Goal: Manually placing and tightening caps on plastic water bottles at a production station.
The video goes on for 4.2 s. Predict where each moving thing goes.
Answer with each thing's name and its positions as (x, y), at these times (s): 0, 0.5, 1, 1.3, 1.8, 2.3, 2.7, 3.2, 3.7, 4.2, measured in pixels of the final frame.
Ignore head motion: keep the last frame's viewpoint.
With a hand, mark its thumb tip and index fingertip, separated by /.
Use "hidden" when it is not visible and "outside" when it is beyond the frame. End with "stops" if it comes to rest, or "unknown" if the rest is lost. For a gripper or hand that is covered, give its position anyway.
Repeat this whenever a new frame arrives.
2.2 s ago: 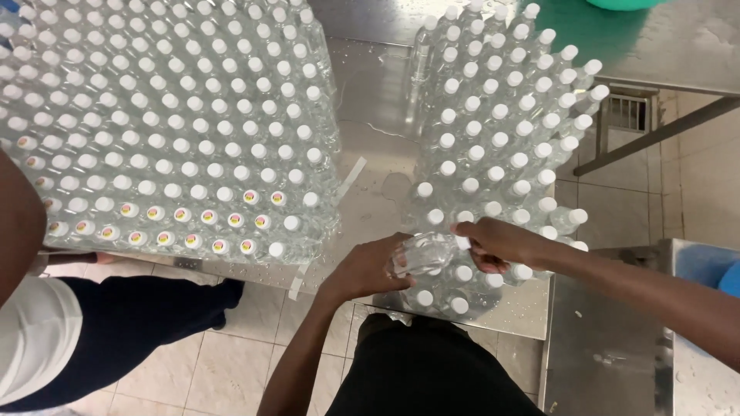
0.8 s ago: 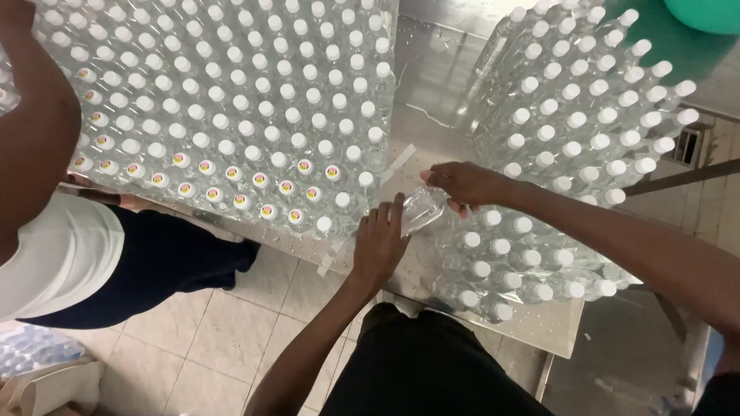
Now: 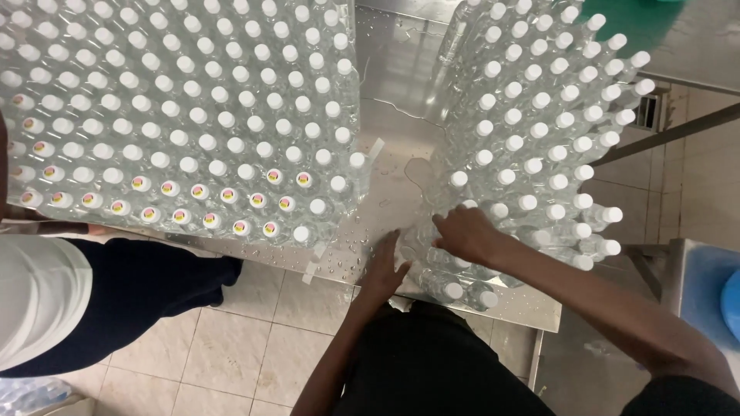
clear water bottle with white cap: (421, 239) (434, 227) (408, 223) (416, 220) (436, 247) (448, 255) (456, 257) (463, 270) (439, 321) (393, 259)
left hand: (409, 263)/(399, 230) (441, 264)/(442, 222) (417, 219)/(423, 217) (425, 219)/(430, 214) (435, 279)/(446, 241) (444, 288)/(446, 246) (454, 285)/(449, 237) (468, 302)/(465, 264) (432, 337)/(460, 320) (400, 282)/(375, 248)
right hand: (437, 237)/(441, 222) (456, 211)/(450, 194) (532, 210)/(525, 193) (521, 216)/(513, 203) (484, 232)/(474, 209) (500, 248)/(493, 212) (497, 234)/(521, 265) (512, 254)/(507, 250) (503, 317)/(501, 281) (415, 222)/(428, 219)

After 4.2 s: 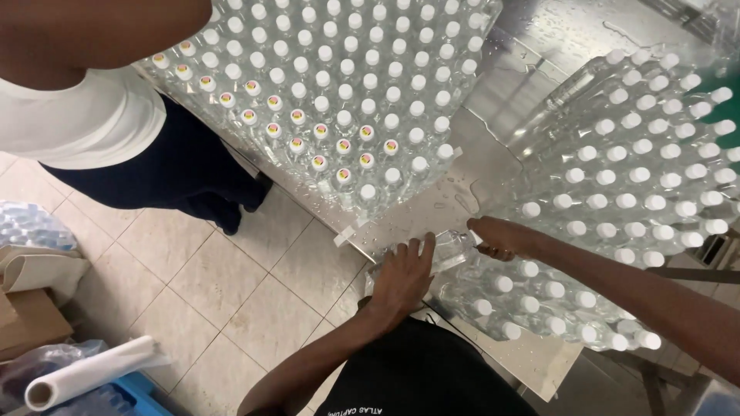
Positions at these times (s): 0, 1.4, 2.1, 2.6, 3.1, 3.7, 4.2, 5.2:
clear water bottle with white cap: (437, 254) (331, 203) stops
clear water bottle with white cap: hidden (495, 252) (474, 241) (459, 229) (487, 246) (481, 276) (467, 287) (385, 252)
left hand: (436, 276)/(428, 235) (364, 236)/(330, 220) (485, 255)/(482, 242) (474, 234)/(468, 235) (486, 281)/(485, 245) (471, 303)/(473, 261) (459, 312)/(484, 289) (384, 271)/(379, 232)
right hand: (470, 232)/(482, 235) (509, 244)/(520, 236) (549, 233)/(567, 206) (577, 271)/(588, 251) (538, 248)/(536, 222) (522, 294)/(532, 275) (520, 309)/(528, 276) (413, 225)/(418, 239)

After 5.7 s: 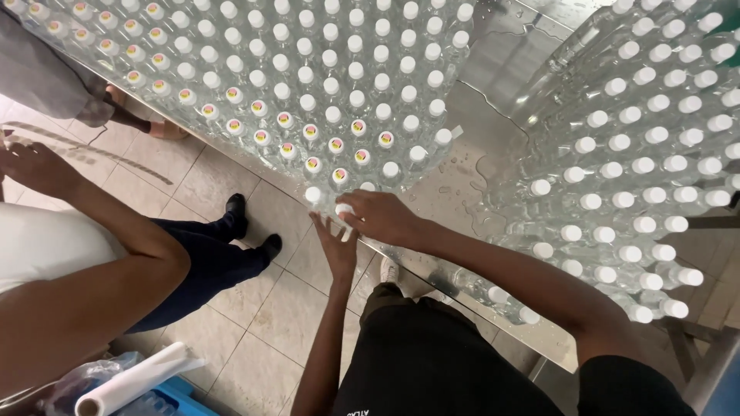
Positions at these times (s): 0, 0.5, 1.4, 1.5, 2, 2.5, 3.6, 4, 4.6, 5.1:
clear water bottle with white cap: (519, 198) (507, 198) (484, 217) (483, 214) (496, 219) (505, 256) (463, 302) (432, 255) (372, 238) (371, 232)
clear water bottle with white cap: (554, 236) (554, 236) (554, 236) (554, 236) (554, 236) (554, 236) (554, 236) (554, 236) (554, 236) (526, 253)
left hand: (361, 228)/(306, 215) (384, 247)/(365, 236) (494, 225)/(495, 218) (491, 222)/(492, 216) (497, 243)/(502, 217) (491, 289)/(508, 242) (452, 321)/(482, 313) (422, 268)/(427, 234) (383, 246)/(332, 233) (408, 263)/(401, 259)
right hand: (347, 218)/(344, 203) (516, 188)/(531, 180) (596, 225)/(595, 208) (599, 232)/(596, 216) (576, 229)/(577, 200) (551, 246)/(576, 281) (527, 273)/(534, 281) (461, 241)/(476, 243) (366, 237)/(366, 220) (531, 256)/(543, 248)

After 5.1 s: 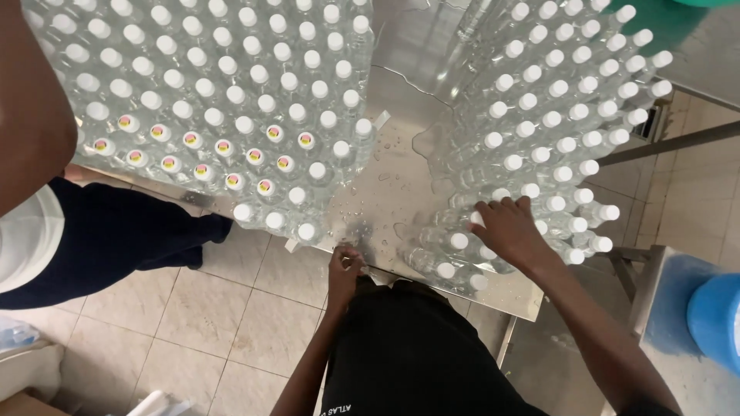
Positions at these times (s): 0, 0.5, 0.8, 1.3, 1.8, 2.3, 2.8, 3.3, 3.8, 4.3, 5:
clear water bottle with white cap: (462, 223) (464, 205) (436, 202) (412, 198) (428, 202) (441, 249) (447, 246) (426, 306) (391, 240) (372, 227) (332, 221)
left hand: (361, 257)/(353, 254) (457, 240)/(448, 169) (438, 218)/(442, 206) (420, 208)/(416, 206) (437, 229)/(429, 206) (434, 277)/(433, 242) (445, 273)/(438, 241) (416, 311)/(440, 310) (408, 267)/(394, 248) (389, 237)/(358, 212) (341, 256)/(301, 251)
right hand: (471, 224)/(481, 214) (475, 205)/(485, 184) (503, 175)/(510, 149) (530, 202)/(530, 183) (500, 204)/(497, 177) (480, 236)/(497, 233) (490, 232)/(498, 243) (494, 300)/(493, 282) (426, 183)/(450, 208) (380, 204)/(383, 200) (432, 220)/(441, 205)

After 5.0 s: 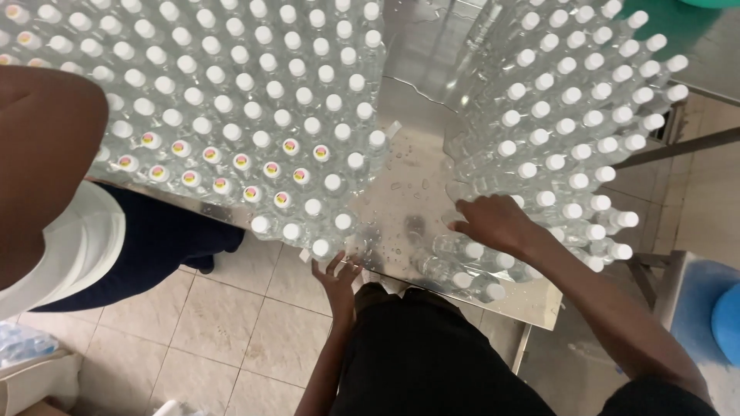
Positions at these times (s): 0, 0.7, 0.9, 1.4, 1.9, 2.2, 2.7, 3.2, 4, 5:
clear water bottle with white cap: (457, 248) (456, 234) (452, 224) (418, 218) (425, 217) (426, 218) (446, 241) (457, 256) (433, 230) (359, 210)
left hand: (356, 265)/(317, 260) (459, 269)/(451, 197) (455, 247)/(454, 220) (430, 225)/(426, 223) (434, 228)/(431, 223) (434, 232)/(432, 226) (440, 279)/(451, 247) (456, 289)/(456, 257) (437, 259)/(415, 224) (438, 294)/(427, 243)
right hand: (447, 228)/(455, 212) (463, 231)/(469, 216) (498, 193)/(499, 165) (558, 221)/(550, 204) (505, 218)/(498, 208) (487, 198)/(481, 188) (499, 229)/(484, 202) (502, 228)/(526, 255) (453, 186)/(478, 209) (409, 202)/(410, 197)

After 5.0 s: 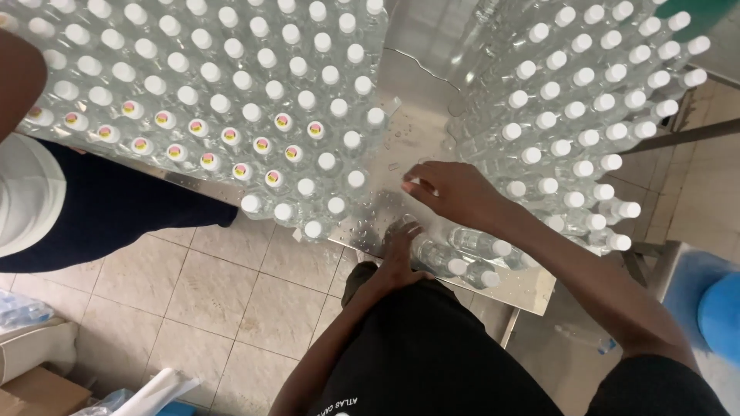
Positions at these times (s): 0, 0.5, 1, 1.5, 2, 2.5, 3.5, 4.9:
clear water bottle with white cap: (436, 255) (421, 214) (423, 209) (442, 214) (466, 239) (502, 256) (438, 257) (352, 239)
left hand: (435, 280)/(425, 229) (431, 230)/(425, 204) (430, 214)/(436, 205) (447, 233)/(451, 211) (462, 275)/(471, 236) (498, 295)/(498, 249) (446, 305)/(426, 263) (375, 269)/(357, 257)
right hand: (409, 187)/(411, 183) (565, 236)/(550, 237) (539, 248)/(530, 242) (520, 212)/(514, 189) (515, 220)/(518, 224) (562, 262)/(561, 237) (453, 221)/(487, 231) (490, 256)/(500, 240)

